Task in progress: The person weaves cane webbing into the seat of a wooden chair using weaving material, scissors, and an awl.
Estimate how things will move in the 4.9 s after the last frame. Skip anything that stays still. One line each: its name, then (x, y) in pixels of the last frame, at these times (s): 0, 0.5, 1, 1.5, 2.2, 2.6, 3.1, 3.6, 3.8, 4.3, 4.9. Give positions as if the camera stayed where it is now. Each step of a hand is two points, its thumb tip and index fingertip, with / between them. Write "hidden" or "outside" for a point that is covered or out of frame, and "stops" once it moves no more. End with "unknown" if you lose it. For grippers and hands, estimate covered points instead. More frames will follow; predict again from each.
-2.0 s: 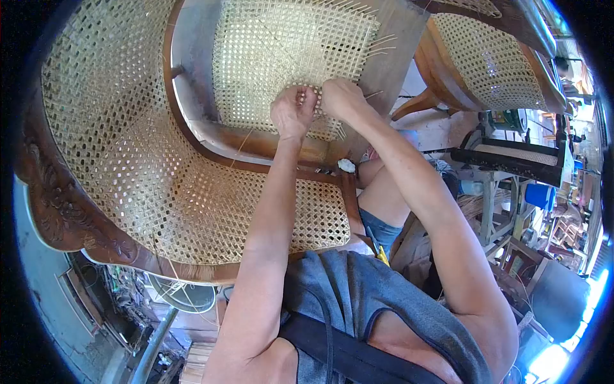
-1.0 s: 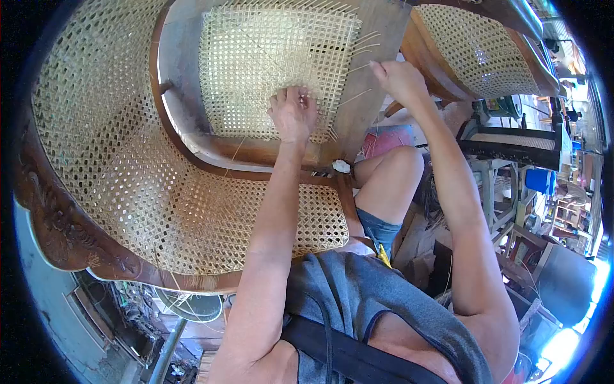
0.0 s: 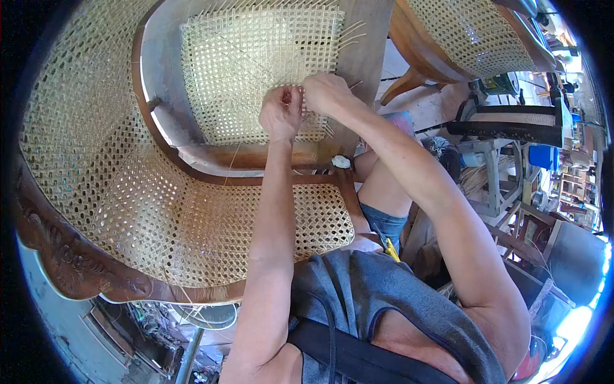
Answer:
small metal awl: (300, 88) (305, 86) (310, 84) (315, 82) hidden hidden (320, 78) (330, 71) (334, 68) (344, 60) (322, 74)
thin cane strand: (300, 90) (303, 86) (347, 65) (309, 84) (310, 81) (349, 63) (315, 80) (320, 80) (316, 78) (343, 64) (319, 75)
left hand: (297, 90)/(290, 92) (300, 93)/(298, 90) (322, 79)/(319, 69) (299, 83)/(294, 85) (307, 85)/(302, 86) (320, 81)/(316, 73) (308, 79)/(305, 82) (312, 79)/(306, 78) (315, 82)/(311, 80) (338, 69)/(336, 67) (316, 75)/(312, 76)
right hand: (314, 97)/(315, 94) (310, 92)/(319, 90) (362, 61)/(375, 72) (327, 91)/(328, 90) (321, 86)/(322, 85) (363, 61)/(377, 74) (335, 85)/(336, 85) (329, 84)/(332, 82) (325, 81)/(331, 81) (355, 65)/(367, 76) (338, 84)/(336, 81)

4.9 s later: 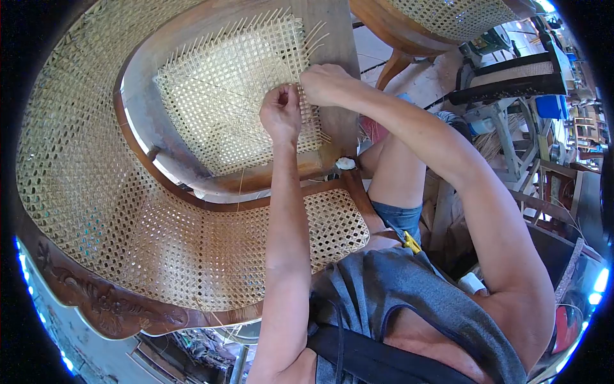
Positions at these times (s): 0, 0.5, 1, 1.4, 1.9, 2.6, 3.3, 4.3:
small metal awl: (298, 85) (305, 80) (313, 74) (306, 76) (307, 77) (306, 76) hidden (319, 138)
thin cane strand: (296, 87) (318, 65) (305, 78) (303, 81) (303, 80) (301, 80) (303, 79) (324, 61)
left hand: (293, 88)/(290, 90) (298, 88)/(293, 84) (292, 79)/(298, 83) (292, 82)/(296, 85) (295, 80)/(297, 82) (293, 81)/(296, 85) (300, 82)/(298, 81) (339, 142)/(339, 139)
right hand: (316, 92)/(314, 88) (326, 64)/(344, 71) (323, 78)/(331, 79) (326, 81)/(325, 79) (325, 78)/(327, 78) (324, 80)/(323, 78) (308, 74)/(326, 79) (407, 245)/(404, 229)

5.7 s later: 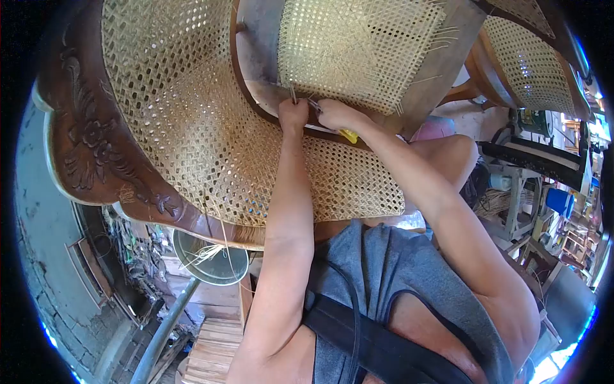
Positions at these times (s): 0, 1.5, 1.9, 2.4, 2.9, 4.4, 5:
yellow-handled scissors: (345, 132) (430, 228) stops
right hand: (324, 117)/(323, 119) (313, 99)/(307, 95) (317, 101)/(315, 97) (312, 99)/(312, 93) (316, 98)/(315, 94) (314, 102)/(313, 95) (314, 94)/(310, 89)

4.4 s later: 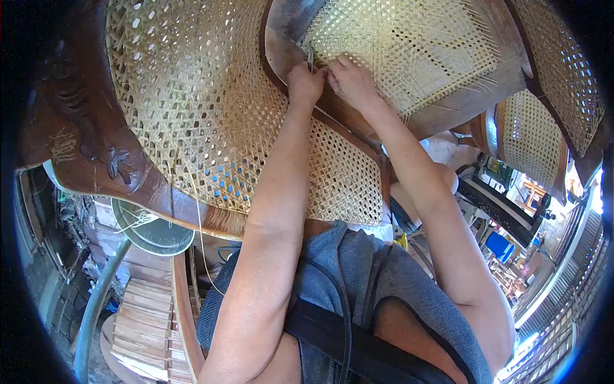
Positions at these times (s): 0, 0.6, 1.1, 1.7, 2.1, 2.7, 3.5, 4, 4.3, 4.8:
right hand: (332, 76)/(333, 68) (335, 68)/(334, 60) (332, 75)/(333, 68) (331, 75)/(337, 70) (332, 74)/(337, 68) (334, 73)/(335, 68) (336, 71)/(341, 67) (360, 88)/(358, 85) (344, 86)/(339, 77) (330, 92)/(333, 80)

